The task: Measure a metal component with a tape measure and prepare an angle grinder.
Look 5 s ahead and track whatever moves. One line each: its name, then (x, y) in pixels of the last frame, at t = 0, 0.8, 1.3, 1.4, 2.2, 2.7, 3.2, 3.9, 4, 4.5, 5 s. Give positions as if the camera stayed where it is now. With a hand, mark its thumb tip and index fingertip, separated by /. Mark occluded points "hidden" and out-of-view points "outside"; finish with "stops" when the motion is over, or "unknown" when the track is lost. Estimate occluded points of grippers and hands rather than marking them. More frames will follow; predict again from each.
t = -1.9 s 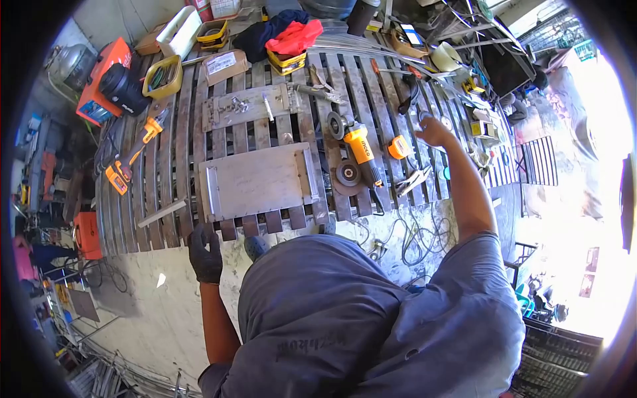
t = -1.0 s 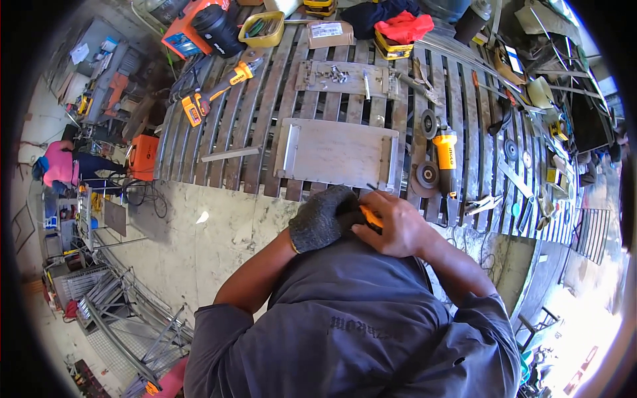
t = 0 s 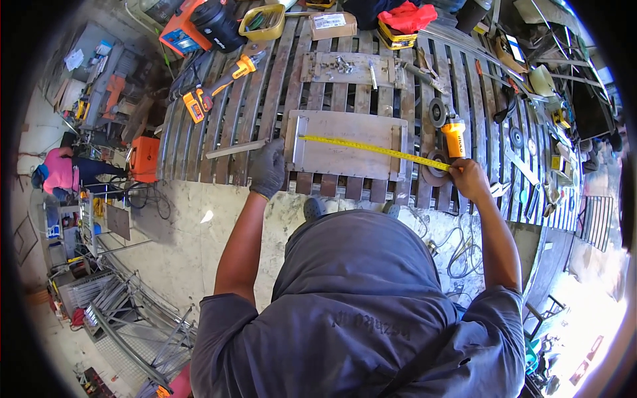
orange tape measure: (460, 171) (420, 177) (417, 172) (417, 173) (419, 175) (418, 167) (420, 172) (443, 171) (443, 171) (430, 170) (422, 170)
right hand: (452, 169)/(453, 168) (409, 158)/(411, 164) (408, 155)/(410, 157) (407, 156)/(410, 158) (410, 160)/(411, 162) (406, 152)/(407, 155) (406, 160)/(409, 162) (435, 168)/(438, 166) (435, 168)/(438, 166) (420, 169)/(422, 167) (412, 169)/(413, 167)

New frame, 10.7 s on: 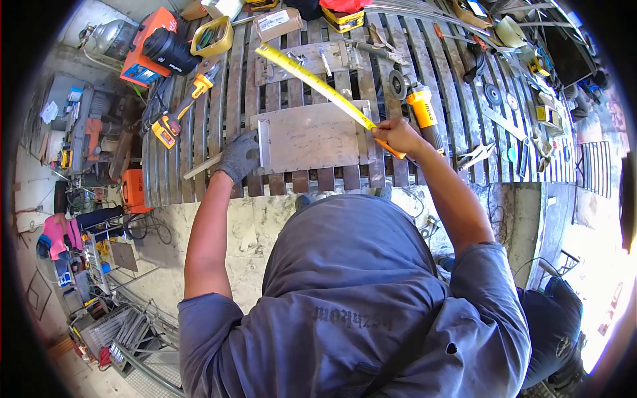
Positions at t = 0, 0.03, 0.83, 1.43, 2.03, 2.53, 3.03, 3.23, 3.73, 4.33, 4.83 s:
right hand: (372, 131)/(373, 133) (372, 132)/(374, 134) (372, 140)/(374, 141) (374, 140)/(378, 141) (387, 150)/(391, 149) (382, 153)/(388, 153) (383, 151)/(387, 151) stops

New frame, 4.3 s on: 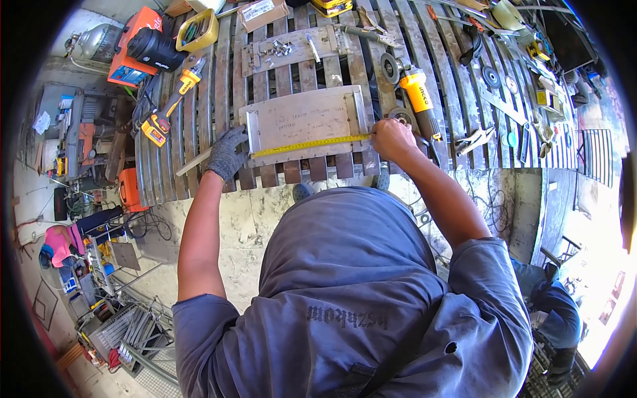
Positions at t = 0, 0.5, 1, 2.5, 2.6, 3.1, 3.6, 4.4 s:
orange tape measure: (383, 137) (384, 137) (383, 95) (376, 93) (376, 93) (375, 93) (374, 93) (406, 123)
right hand: (378, 136)/(380, 135) (377, 135)/(379, 134) (375, 94)/(379, 93) (367, 93)/(369, 92) (369, 91)/(371, 90) (371, 91)/(369, 91) (369, 90)/(369, 89) (389, 102)/(394, 106)

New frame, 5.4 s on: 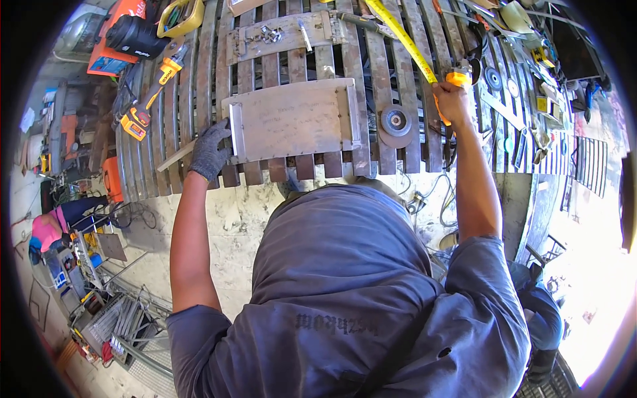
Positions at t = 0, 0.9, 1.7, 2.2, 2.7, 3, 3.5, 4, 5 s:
orange tape measure: (443, 106) (381, 89) (373, 86) (371, 86) (371, 86) (371, 86) (380, 88) (392, 134) (391, 139)
right hand: (432, 84)/(436, 86) (370, 86)/(374, 89) (362, 85)/(364, 86) (360, 84)/(363, 85) (361, 84)/(363, 84) (361, 84)/(363, 85) (367, 86)/(369, 88) (383, 133)/(383, 132) (380, 138)/(383, 137)

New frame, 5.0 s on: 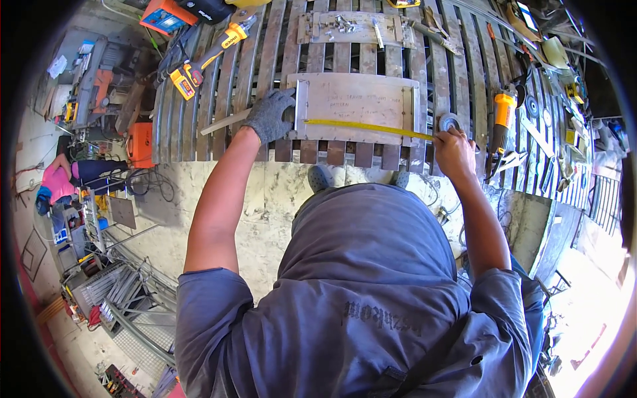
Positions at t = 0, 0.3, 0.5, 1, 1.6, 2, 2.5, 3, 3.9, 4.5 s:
orange tape measure: (446, 143) (439, 143) (438, 142) (435, 142) (431, 139) (432, 140) (432, 141) (469, 139) (446, 140) (377, 162)
left hand: (289, 121)/(295, 102) (288, 120)/(293, 106) (292, 122)/(296, 108) (287, 123)/(292, 107) (284, 123)/(290, 107) (283, 125)/(289, 109) (289, 121)/(299, 109) (289, 96)/(292, 87) (442, 166)/(445, 133) (391, 181)/(379, 153)
right hand: (437, 141)/(438, 140) (430, 141)/(432, 141) (428, 140)/(429, 140) (426, 140)/(428, 140) (425, 137)/(425, 138) (426, 138)/(426, 138) (427, 141)/(426, 141) (466, 134)/(485, 116) (465, 119)/(455, 102) (497, 128)/(511, 120)

